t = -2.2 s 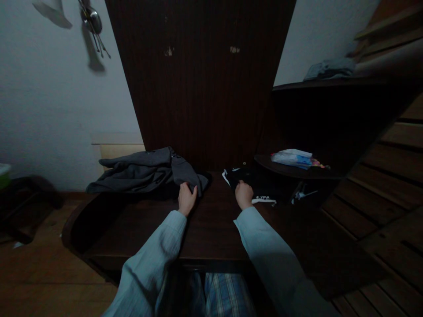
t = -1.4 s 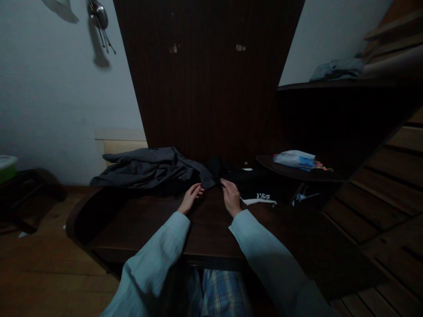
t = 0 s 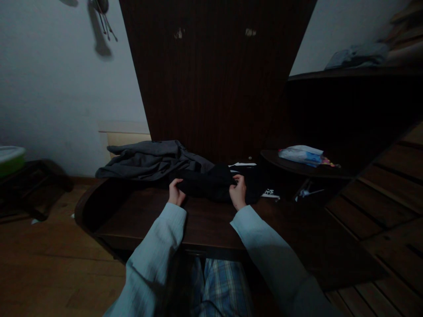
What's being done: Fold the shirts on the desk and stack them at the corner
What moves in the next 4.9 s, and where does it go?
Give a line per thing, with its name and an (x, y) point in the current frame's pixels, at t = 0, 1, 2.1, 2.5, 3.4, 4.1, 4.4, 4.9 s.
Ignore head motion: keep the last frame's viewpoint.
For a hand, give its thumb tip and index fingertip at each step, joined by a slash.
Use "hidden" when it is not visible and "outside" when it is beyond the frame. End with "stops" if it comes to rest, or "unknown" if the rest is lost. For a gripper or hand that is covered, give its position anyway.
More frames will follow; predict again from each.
plain black shirt: (210, 184) (218, 184) (221, 185) (215, 187) (202, 188) (199, 190) (202, 199) (204, 202)
left hand: (182, 180)/(183, 177) (190, 177)/(190, 176) (194, 185)/(196, 181) (193, 184)/(196, 183) (188, 176)/(186, 175) (181, 176)/(182, 170) (184, 194)/(188, 186) (182, 196)/(186, 190)
right hand: (233, 187)/(232, 177) (246, 182)/(247, 174) (241, 176)/(243, 175) (233, 183)/(233, 176) (211, 196)/(205, 189) (211, 192)/(211, 189) (213, 192)/(213, 192) (222, 185)/(222, 187)

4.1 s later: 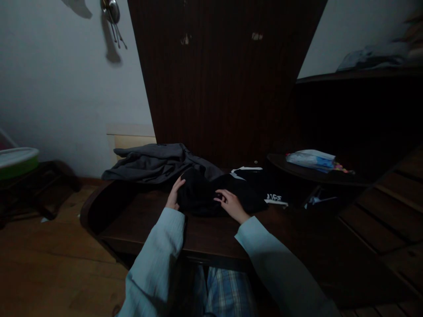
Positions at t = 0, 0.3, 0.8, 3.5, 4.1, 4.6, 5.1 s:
plain black shirt: (204, 194) (206, 203) (208, 206) (206, 197) (209, 228) (209, 218) (166, 172)
left hand: (186, 180)/(187, 173) (188, 198)/(193, 189) (186, 200)/(190, 194) unknown
right hand: (216, 197)/(216, 193) (218, 196)/(218, 197) (227, 190)/(228, 191) (256, 169)/(253, 169) (240, 237)/(230, 213) (252, 214)/(246, 208) (219, 175)/(217, 170)

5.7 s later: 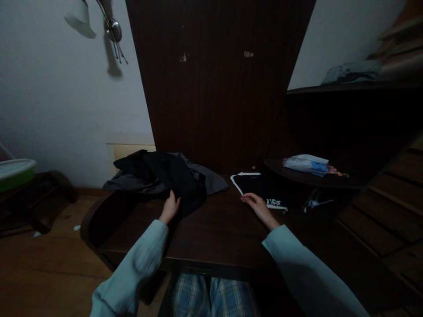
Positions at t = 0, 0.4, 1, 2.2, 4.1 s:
black shirt with yellow and white print: (259, 188) (259, 188) (259, 188) (272, 178) (215, 216)
left hand: (183, 197)/(177, 188) (209, 193)/(208, 191) (205, 194)/(203, 189) (202, 199)/(203, 201) (212, 218)/(212, 208)
right hand: (243, 199)/(241, 198) (252, 200)/(254, 192) (250, 201)/(253, 193) (263, 189)/(265, 183) (225, 203)/(230, 192)

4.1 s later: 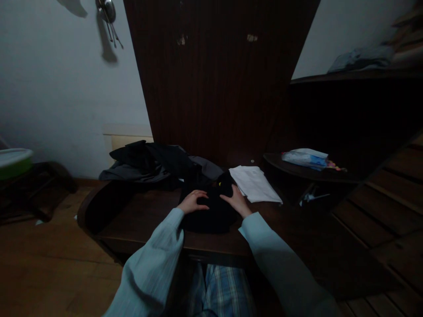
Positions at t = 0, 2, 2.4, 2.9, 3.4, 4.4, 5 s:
left hand: (208, 209)/(209, 199) (202, 196)/(203, 194) (194, 197)/(196, 196) (199, 203)/(204, 199) (195, 193)/(193, 197) (192, 193)/(196, 189) (197, 195)/(200, 195)
right hand: (222, 195)/(227, 184) (230, 185)/(223, 191) (223, 190)/(225, 197) (228, 185)/(230, 191) (215, 203)/(218, 202) (236, 191)/(236, 190) (218, 196)/(223, 186)

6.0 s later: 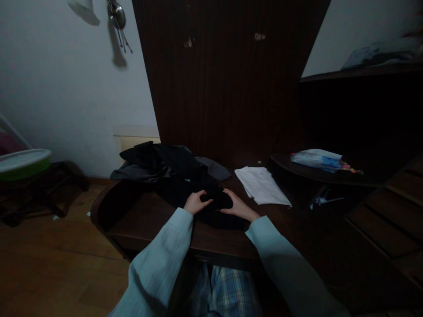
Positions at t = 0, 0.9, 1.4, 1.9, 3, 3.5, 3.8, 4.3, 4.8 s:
black shirt with yellow and white print: (211, 210) (193, 200) (193, 207) (214, 194) (211, 209) (219, 213) (217, 220) (212, 211) (214, 211)
left hand: (212, 200)/(208, 198) (173, 181)/(175, 180) (191, 194)/(189, 185) (203, 192)/(205, 186) unknown
right hand: (221, 211)/(219, 192) (268, 191)/(264, 191) (203, 226)/(202, 223) (248, 186)/(240, 184) (239, 214)/(236, 208) (241, 210)/(242, 210) (232, 209)/(233, 207) (259, 222)/(254, 210) (262, 189)/(261, 193)

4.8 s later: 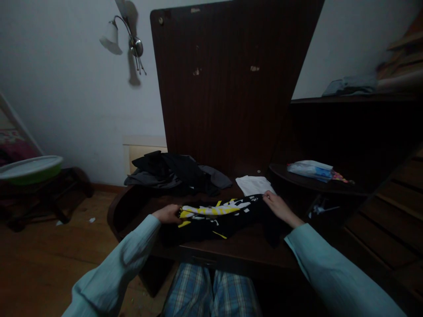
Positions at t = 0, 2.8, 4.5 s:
black shirt with yellow and white print: (217, 216) (178, 172) (178, 172)
white shirt: (254, 186) (244, 204) (228, 199)
left hand: (184, 225)/(189, 214) (216, 197)/(218, 201) (200, 192)/(200, 189)
right hand: (261, 195)/(260, 199) (233, 197)/(230, 201) (241, 197)/(241, 189)

